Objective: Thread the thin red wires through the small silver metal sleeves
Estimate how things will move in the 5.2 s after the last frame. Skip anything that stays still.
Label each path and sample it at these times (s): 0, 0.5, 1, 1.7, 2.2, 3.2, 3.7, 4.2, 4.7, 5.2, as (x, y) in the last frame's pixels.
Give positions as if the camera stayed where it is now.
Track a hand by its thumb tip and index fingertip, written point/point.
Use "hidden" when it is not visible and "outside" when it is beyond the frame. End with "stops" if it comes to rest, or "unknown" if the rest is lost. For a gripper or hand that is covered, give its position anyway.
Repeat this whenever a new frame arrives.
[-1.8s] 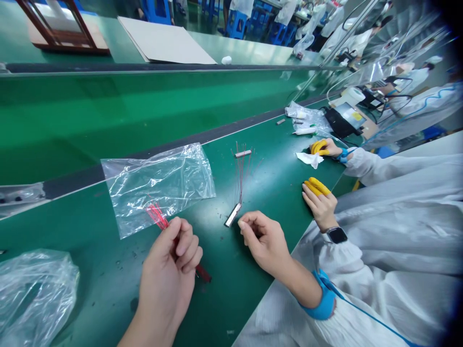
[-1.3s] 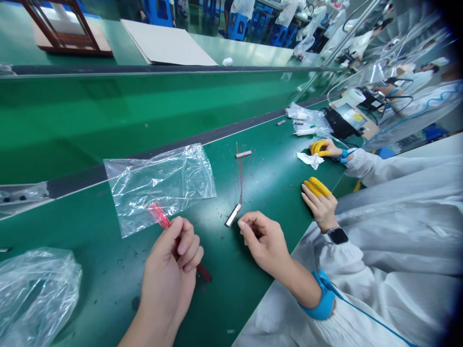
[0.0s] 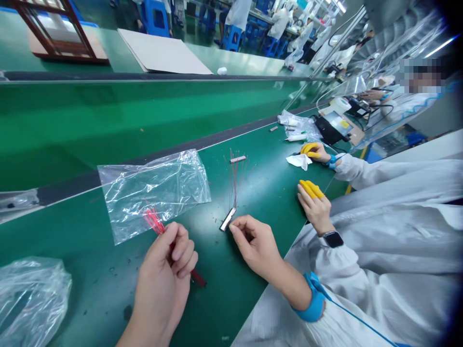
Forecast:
bundle of thin red wires: (171, 245) (170, 249) (172, 253) (103, 256) (260, 293) (239, 266) (225, 262) (156, 253) (146, 247) (151, 245)
left hand: (180, 221)/(182, 239) (180, 220)/(183, 238) (182, 224)/(186, 238) (104, 221)/(105, 235) (297, 300)/(290, 305) (260, 281)/(250, 292) (249, 267)/(238, 285) (154, 235)/(172, 249) (133, 220)/(149, 231) (137, 219)/(153, 231)
right hand: (232, 227)/(230, 232) (242, 231)/(240, 234) (209, 284)/(207, 291) (275, 294)/(278, 305) (297, 320)/(283, 321) (260, 277)/(252, 275) (248, 269)/(249, 275) (231, 229)/(235, 237) (232, 227)/(236, 236) (228, 228)/(231, 233)

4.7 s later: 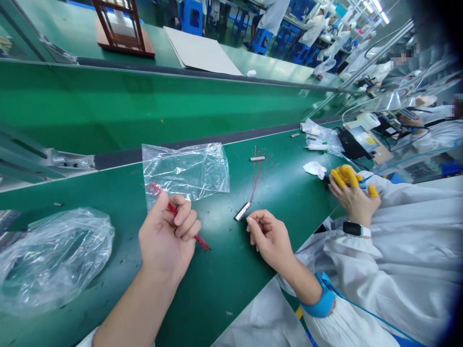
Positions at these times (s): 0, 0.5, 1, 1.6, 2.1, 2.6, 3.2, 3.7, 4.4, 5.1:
bundle of thin red wires: (177, 216) (183, 215) (192, 221) (194, 227) (194, 227) (195, 226) (194, 226) (242, 256) (242, 251) (237, 246)
left hand: (168, 193)/(182, 203) (173, 191)/(187, 204) (197, 207)/(199, 209) (193, 201)/(201, 214) (193, 201)/(201, 214) (197, 202)/(203, 216) (214, 215)/(214, 232) (267, 265)/(260, 274) (263, 263)/(258, 276) (258, 257)/(250, 268)
right hand: (247, 217)/(249, 227) (243, 218)/(244, 224) (251, 223)/(253, 230) (216, 262)/(215, 273) (219, 260)/(220, 269) (218, 261)/(219, 270) (303, 270)/(293, 287) (265, 272)/(255, 282) (268, 265)/(251, 257) (263, 252)/(255, 259)

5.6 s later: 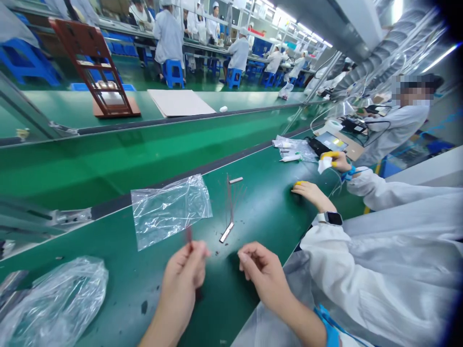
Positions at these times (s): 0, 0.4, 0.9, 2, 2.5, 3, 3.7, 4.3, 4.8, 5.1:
bundle of thin red wires: (190, 249) (170, 253) (170, 252) (170, 254) outside outside hidden outside (190, 234) (185, 232)
silver metal sleeve with red wires: (226, 231) (226, 231) (226, 231) (226, 233) (206, 249) outside outside outside outside hidden
left hand: (209, 242)/(207, 259) (178, 228)/(179, 244) (178, 227)/(180, 244) (175, 227)/(178, 243) outside unknown
right hand: (239, 252)/(237, 260) (231, 240)/(229, 246) (231, 239)/(228, 245) (220, 242)/(236, 216) (200, 260)/(214, 231) outside outside (202, 288)/(195, 285) (240, 224)/(237, 222) (243, 204)/(245, 194)

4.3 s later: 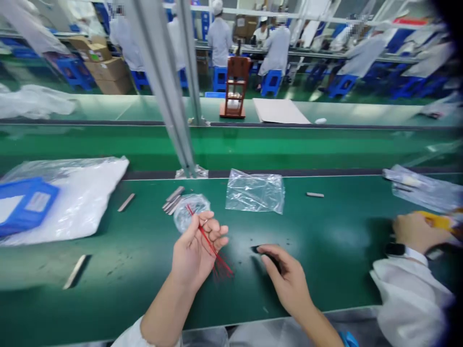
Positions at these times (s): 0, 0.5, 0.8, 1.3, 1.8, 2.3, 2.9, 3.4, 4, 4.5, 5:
bundle of thin red wires: (208, 241) (266, 214) (260, 211) (267, 216) (268, 214) (269, 215) (275, 221) (274, 221) (275, 221) (270, 217) (293, 246)
small silver metal sleeve: (315, 195) (315, 195) (315, 195) (315, 195) (315, 195) (315, 195) (294, 233) stops
left hand: (201, 215)/(210, 215) (256, 197)/(271, 193) (253, 193)/(261, 188) (263, 195)/(269, 191) (260, 195)/(271, 192) (263, 195)/(273, 193) (273, 204)/(281, 203) (269, 204)/(282, 205) (271, 205)/(284, 207) (265, 200)/(278, 202) (303, 230)/(308, 243)
right hand: (263, 256)/(258, 251) (311, 232)/(307, 229) (319, 217)/(325, 209) (343, 219)/(357, 215) (306, 191)/(334, 189) (310, 196)/(330, 191) (290, 238)/(309, 223) (296, 265)/(302, 254) (295, 256)/(298, 250) (348, 289)/(345, 302) (358, 288)/(349, 298)

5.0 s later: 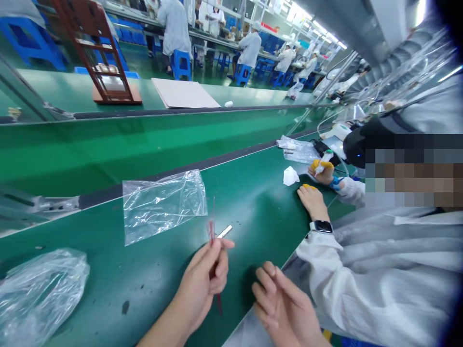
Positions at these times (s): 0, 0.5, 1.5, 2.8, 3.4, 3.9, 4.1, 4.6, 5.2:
bundle of thin red wires: (215, 262) (228, 265) (234, 272) (182, 236) (182, 237) (191, 240) (208, 245) (208, 245) (189, 242)
single thin red wire: hidden (248, 234) hidden hidden hidden hidden (260, 227) (260, 231) hidden
left hand: (221, 237)/(231, 246) (251, 268)/(247, 285) (255, 287)/(238, 296) (183, 219)/(190, 233) (184, 219)/(190, 232) (203, 223)/(207, 236) (227, 241)/(226, 254) (227, 242)/(224, 262) (188, 217)/(199, 224)
right hand: (276, 269)/(272, 281) (246, 277)/(236, 282) (251, 286)/(246, 282) (242, 227)/(240, 232) (240, 228)/(239, 234) (238, 231)/(238, 239) (234, 237)/(233, 247) (227, 243)/(225, 247) (241, 225)/(240, 232)

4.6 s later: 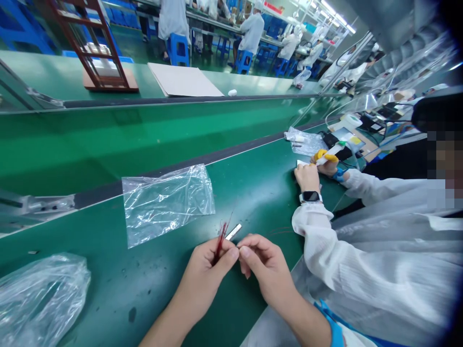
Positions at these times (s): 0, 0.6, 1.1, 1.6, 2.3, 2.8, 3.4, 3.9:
bundle of thin red wires: (219, 248) (198, 245) (189, 240) (184, 236) (185, 237) (187, 239) (191, 242) (202, 264)
left hand: (241, 246)/(238, 267) (197, 218)/(208, 224) (178, 217)/(194, 220) (170, 218)/(188, 216) (171, 218)/(189, 216) (172, 217)/(191, 217) (179, 218)/(196, 219) (203, 234)/(218, 246)
right hand: (240, 246)/(237, 249) (252, 224)/(250, 231) (248, 227)/(246, 235) (249, 227)/(247, 234) (246, 227)/(243, 233) (251, 238)/(254, 229) (233, 272)/(230, 281) (269, 287)/(266, 305)

